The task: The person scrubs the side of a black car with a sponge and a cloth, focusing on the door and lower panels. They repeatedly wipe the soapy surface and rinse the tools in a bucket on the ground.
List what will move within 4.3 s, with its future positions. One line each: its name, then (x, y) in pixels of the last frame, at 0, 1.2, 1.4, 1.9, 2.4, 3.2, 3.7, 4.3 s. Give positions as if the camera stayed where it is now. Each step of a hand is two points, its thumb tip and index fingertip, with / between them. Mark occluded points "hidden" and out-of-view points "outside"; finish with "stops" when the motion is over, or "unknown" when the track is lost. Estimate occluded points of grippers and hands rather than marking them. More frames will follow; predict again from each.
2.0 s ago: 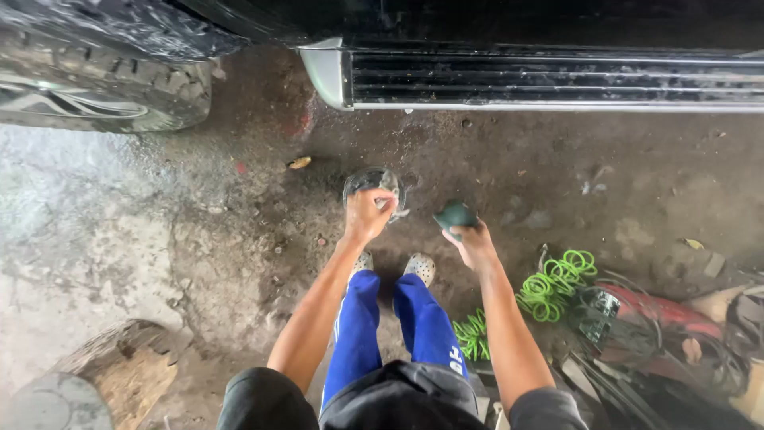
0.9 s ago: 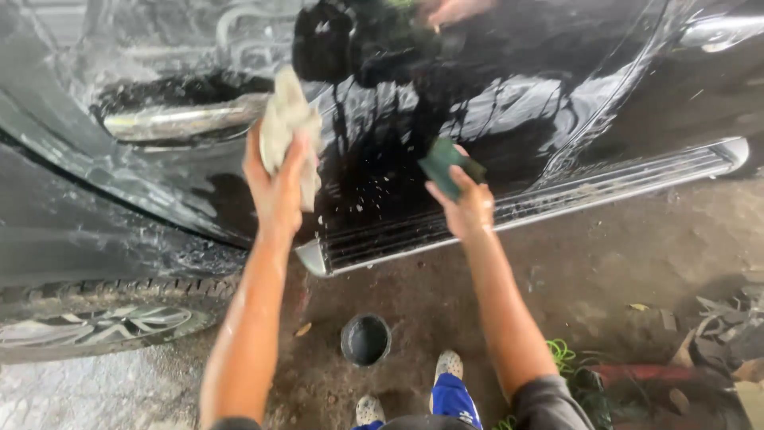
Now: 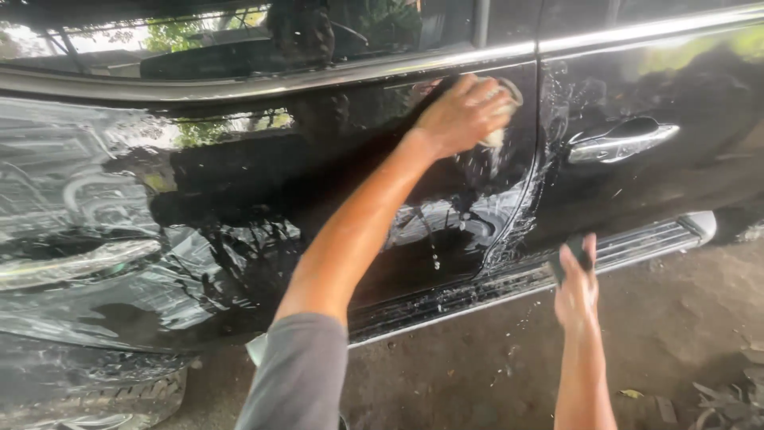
beige cloth: (499, 110) (1, 131) (24, 128) (22, 125) (8, 124) outside (101, 128) (433, 68)
dark green sponge pad: (573, 257) (303, 180) (233, 161) (444, 206) (483, 139) (263, 132) (354, 135) (445, 139)
left hand: (493, 119)/(508, 106) (56, 158)/(11, 129) (63, 157)/(30, 131) (58, 160)/(31, 135) (61, 158)/(18, 125) (37, 154)/outside (137, 123)/(97, 108) (428, 68)/(428, 52)
right hand: (565, 252)/(592, 235) (247, 148)/(233, 106) (246, 175)/(248, 153) (454, 204)/(453, 199) (465, 176)/(485, 159) (265, 149)/(280, 101) (372, 114)/(390, 66) (421, 148)/(462, 122)

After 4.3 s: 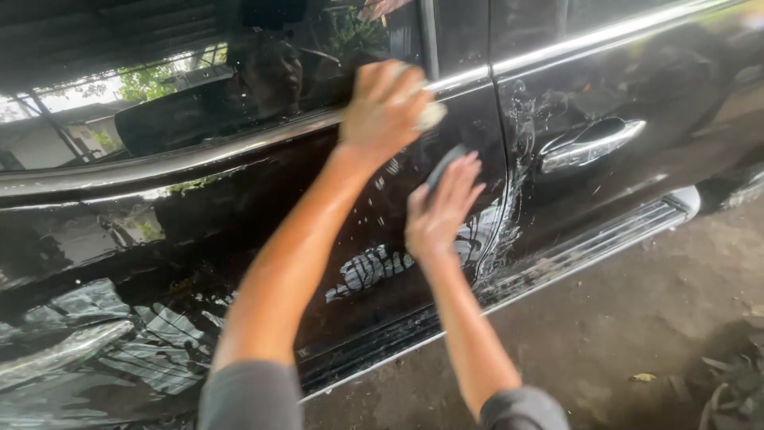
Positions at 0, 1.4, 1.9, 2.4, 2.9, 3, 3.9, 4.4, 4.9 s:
beige cloth: (424, 111) (19, 257) outside outside outside outside outside stops
dark green sponge pad: (444, 173) (215, 228) (182, 208) (95, 210) (55, 221) outside outside outside outside
left hand: (419, 111)/(417, 97) (38, 245)/(4, 244) outside outside outside outside outside outside outside
right hand: (422, 185)/(459, 156) (229, 247)/(249, 199) (170, 231)/(196, 194) (98, 231)/(105, 179) (40, 238)/(46, 185) outside outside outside outside

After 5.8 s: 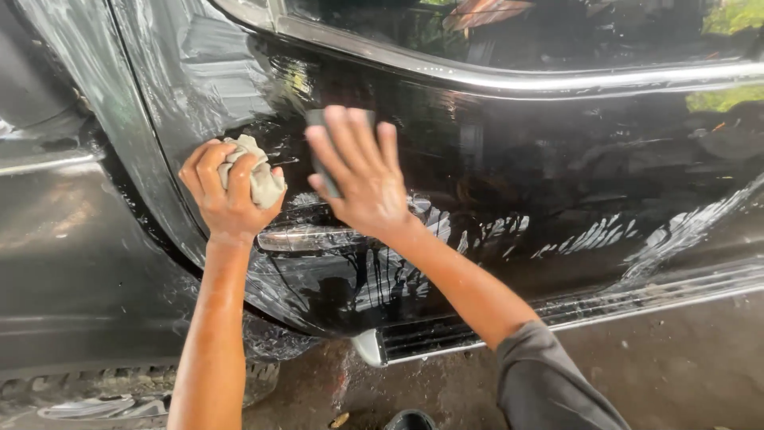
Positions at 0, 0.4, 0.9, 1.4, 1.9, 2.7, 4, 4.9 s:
beige cloth: (252, 172) (255, 173) (251, 175) (254, 180) (257, 177) (419, 111) (249, 99) (245, 96)
dark green sponge pad: (334, 143) (470, 166) (394, 188) (389, 170) (364, 163) (421, 165) (492, 139) (512, 130)
left hand: (275, 162)/(254, 156) (277, 165)/(255, 160) (274, 163)/(253, 160) (275, 167)/(254, 164) (277, 164)/(256, 162) (420, 101)/(405, 92) (277, 93)/(246, 81) (261, 97)/(237, 82)
right hand: (335, 172)/(341, 124) (437, 192)/(445, 155) (419, 224)/(400, 198) (391, 222)/(376, 188) (369, 212)/(356, 178) (395, 196)/(403, 161) (433, 166)/(459, 134) (459, 146)/(479, 101)

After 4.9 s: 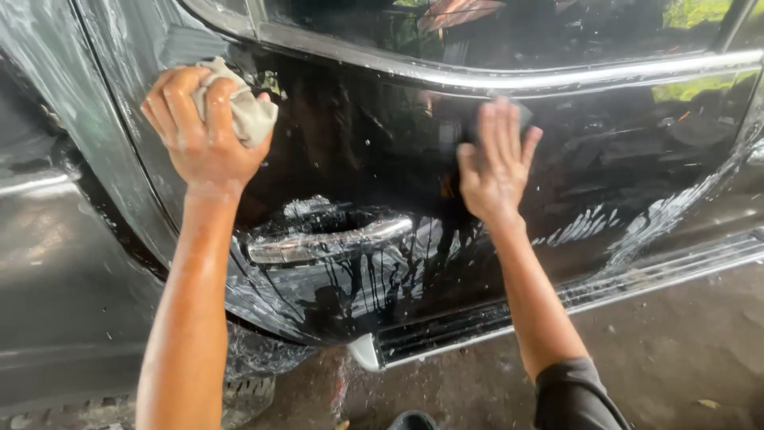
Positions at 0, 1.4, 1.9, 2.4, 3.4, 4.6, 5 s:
beige cloth: (239, 105) (198, 135) (206, 132) (223, 133) (214, 149) (308, 136) (283, 138)
dark green sponge pad: (504, 124) (349, 128) (491, 124) (485, 168) (467, 185) (265, 219) (246, 222)
left hand: (255, 104)/(230, 91) (219, 120)/(191, 117) (233, 124)/(206, 117) (241, 126)/(218, 119) (229, 133)/(203, 131) (304, 126)/(299, 114) (270, 130)/(259, 116)
right hand: (453, 143)/(471, 97) (315, 162)/(304, 104) (439, 149)/(472, 96) (440, 201)/(445, 160) (445, 220)/(430, 191) (294, 261)/(260, 236) (261, 271)/(228, 245)

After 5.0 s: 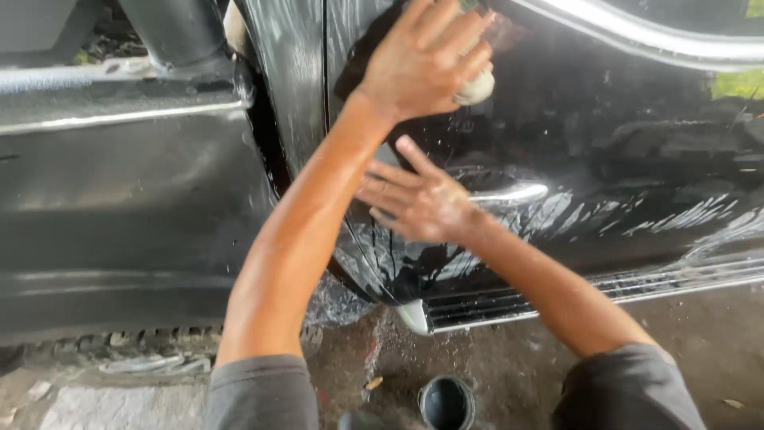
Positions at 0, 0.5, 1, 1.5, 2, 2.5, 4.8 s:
beige cloth: (472, 81) (363, 81) (306, 72) (302, 75) (312, 83) (308, 84) (541, 320)
dark green sponge pad: (384, 165) (396, 127) (389, 38) outside hidden hidden (572, 312)
left hand: (459, 71)/(456, 54) (375, 63)/(352, 66) (329, 55)/(299, 51) (329, 62)/(298, 47) (331, 75)/(304, 55) (334, 73)/(302, 57) unknown
right hand: (390, 217)/(364, 185) (395, 177)/(363, 153) (373, 101)/(356, 47) (373, 35)/outside (388, 38)/(402, 15) (358, 32)/outside (565, 314)/(543, 301)

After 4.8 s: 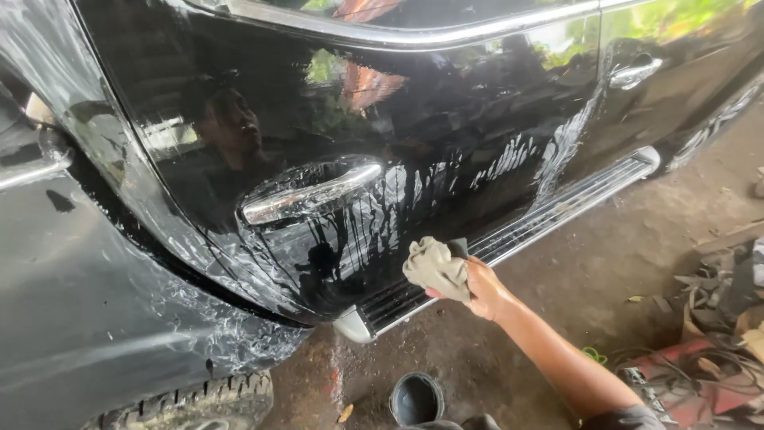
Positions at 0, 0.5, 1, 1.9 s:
beige cloth: (436, 268) (442, 242) (360, 291) (365, 109)
dark green sponge pad: (456, 250) (462, 223) (344, 261) (134, 168)
right hand: (449, 253)/(433, 251) (461, 229)/(439, 233) (353, 266)/(324, 257) (341, 145)/(344, 101)

